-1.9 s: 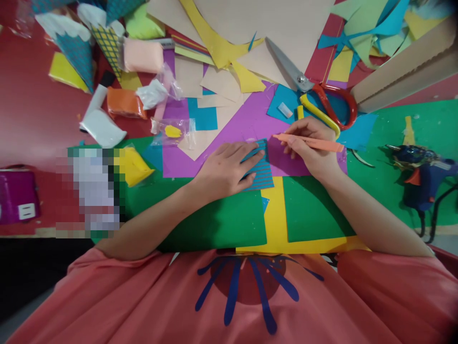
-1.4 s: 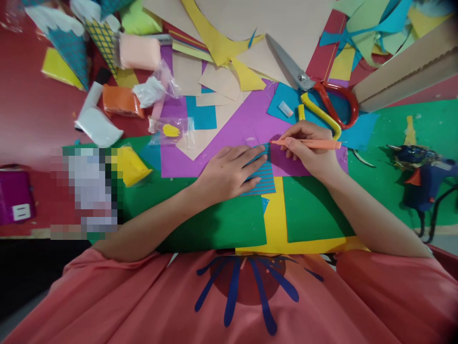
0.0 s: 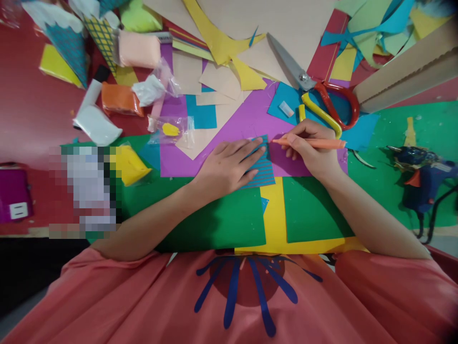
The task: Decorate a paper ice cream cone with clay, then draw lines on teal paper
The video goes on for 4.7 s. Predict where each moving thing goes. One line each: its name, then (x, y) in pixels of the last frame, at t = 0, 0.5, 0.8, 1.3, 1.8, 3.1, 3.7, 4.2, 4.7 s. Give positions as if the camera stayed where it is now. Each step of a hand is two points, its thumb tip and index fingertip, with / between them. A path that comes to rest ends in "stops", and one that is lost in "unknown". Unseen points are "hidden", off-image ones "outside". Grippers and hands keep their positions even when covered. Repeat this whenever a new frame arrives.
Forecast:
orange marker pen: (310, 143) (302, 144) (304, 146) (306, 149) (300, 146) (305, 151) (306, 155) (313, 142) (306, 144)
teal paper triangle with orange lines: (257, 165) (256, 163) (257, 163) (256, 163) (253, 154) (254, 154) (254, 155) (256, 161) (261, 172)
left hand: (256, 170)/(264, 151) (254, 167)/(264, 147) (255, 167)/(264, 147) (256, 171)/(264, 147) (254, 165)/(257, 136) (256, 167)/(259, 137) (256, 167)/(259, 137) (258, 173)/(262, 145) (262, 183)/(268, 158)
right hand: (283, 134)/(285, 146) (276, 140)/(279, 146) (276, 142)/(282, 151) (276, 146)/(282, 156) (275, 142)/(277, 147) (274, 151)/(281, 161) (276, 159)/(283, 168) (292, 130)/(282, 143) (277, 137)/(279, 145)

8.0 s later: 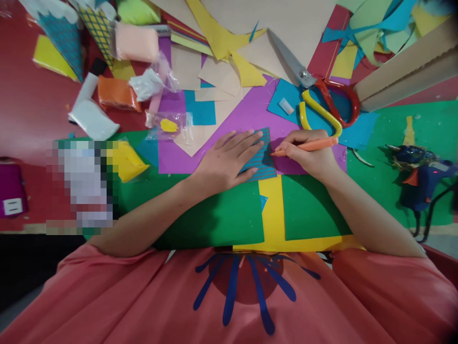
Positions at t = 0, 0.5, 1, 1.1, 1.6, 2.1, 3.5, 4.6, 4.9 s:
orange marker pen: (305, 147) (304, 144) (305, 146) (305, 146) (306, 147) (306, 150) (310, 138) (304, 141) (303, 141)
teal paper triangle with orange lines: (258, 159) (256, 153) (257, 152) (257, 152) (256, 152) (256, 152) (260, 162) (262, 167) (263, 168)
right hand: (275, 144)/(278, 156) (277, 138)/(277, 147) (276, 141)/(278, 152) (277, 142)/(278, 153) (278, 145)/(280, 158) (279, 149)/(281, 162) (282, 131)/(279, 130) (276, 138)/(277, 142) (275, 139)/(276, 144)

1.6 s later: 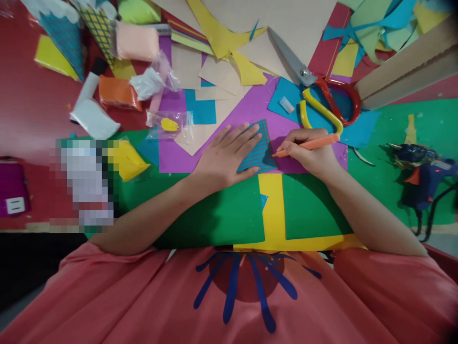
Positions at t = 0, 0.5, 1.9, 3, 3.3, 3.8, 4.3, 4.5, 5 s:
orange marker pen: (306, 146) (307, 149) (311, 137) (305, 140) (304, 140) (304, 141) (310, 139) (305, 140) (305, 142)
teal paper triangle with orange lines: (257, 151) (257, 151) (261, 161) (263, 166) (263, 167) (263, 167) (263, 163) (263, 158) (263, 159)
left hand: (255, 167)/(262, 136) (256, 168)/(261, 136) (258, 176)/(266, 149) (259, 179)/(267, 154) (258, 179)/(268, 154) (259, 178)/(268, 154) (258, 175)/(265, 150) (257, 170)/(264, 147) (256, 171)/(265, 147)
right hand: (279, 144)/(281, 157) (279, 148)/(282, 161) (283, 130)/(279, 129) (277, 136)/(277, 141) (276, 138)/(277, 143) (275, 138)/(278, 144) (280, 135)/(281, 143) (278, 135)/(279, 142) (277, 139)/(280, 147)

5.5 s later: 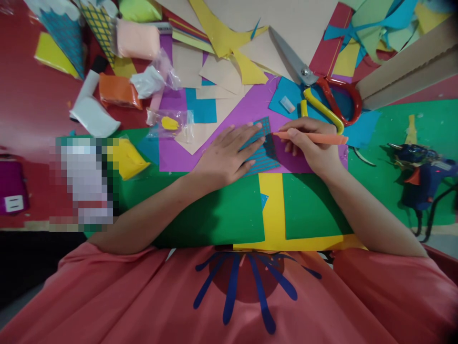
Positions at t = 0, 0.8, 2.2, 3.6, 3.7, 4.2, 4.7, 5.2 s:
orange marker pen: (311, 138) (303, 141) (305, 146) (304, 146) (305, 146) (316, 142) (306, 146) (306, 148)
teal paper triangle with orange lines: (260, 150) (260, 147) (260, 145) (259, 137) stops
left hand: (253, 161)/(264, 141) (253, 161)/(265, 152) stops
right hand: (282, 130)/(279, 136) (274, 139)/(277, 144) (274, 142)/(279, 152) (271, 142)/(279, 155) (271, 143)/(280, 155) (281, 134)/(282, 147) (272, 141)/(281, 155) (269, 145)/(285, 159)

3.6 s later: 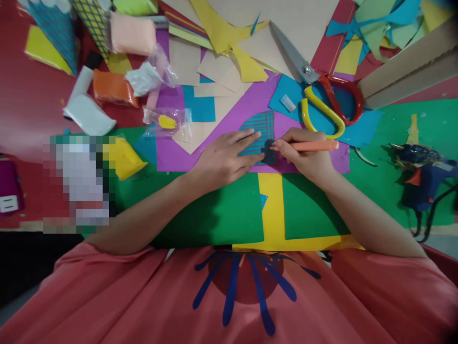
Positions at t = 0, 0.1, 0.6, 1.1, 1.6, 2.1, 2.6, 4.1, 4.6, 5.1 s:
orange marker pen: (305, 146) (305, 146) (317, 142) (306, 146) (307, 148) (307, 149) (322, 136) (311, 140) stops
teal paper triangle with orange lines: (259, 137) (259, 137) (259, 136) (258, 134) (259, 134) (259, 134) (264, 150) (268, 172) stops
left hand: (253, 163)/(263, 157) (253, 163)/(263, 157) (253, 163)/(264, 153) (251, 162)/(261, 154) (251, 162)/(262, 154) (251, 162)/(262, 153) (256, 171)/(269, 161) (259, 181)/(271, 171) stops
right hand: (271, 142)/(279, 155) (271, 142)/(280, 155) (281, 134)/(282, 147) (272, 141)/(281, 155) (269, 145)/(285, 159) (269, 147)/(285, 161) (286, 126)/(291, 146) (278, 131)/(288, 149) (278, 132)/(288, 149) (281, 136)/(289, 153)

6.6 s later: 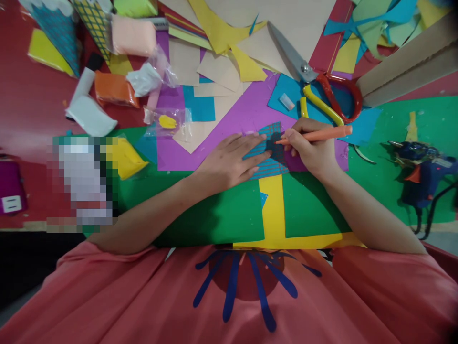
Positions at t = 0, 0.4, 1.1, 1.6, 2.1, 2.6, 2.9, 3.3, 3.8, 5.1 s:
orange marker pen: (314, 136) (309, 138) (310, 140) (309, 141) (318, 134) (309, 139) stops
teal paper triangle with orange lines: (267, 154) (267, 153) (267, 153) (267, 153) (265, 145) (263, 141) stops
right hand: (279, 128)/(288, 147) (275, 131)/(286, 148) (276, 137)/(291, 152) (276, 140)/(289, 153) (282, 127)/(288, 144) (274, 133)/(285, 149) (272, 135)/(285, 149) (272, 136)/(289, 150) (275, 140)/(291, 151) (277, 148)/(286, 159)

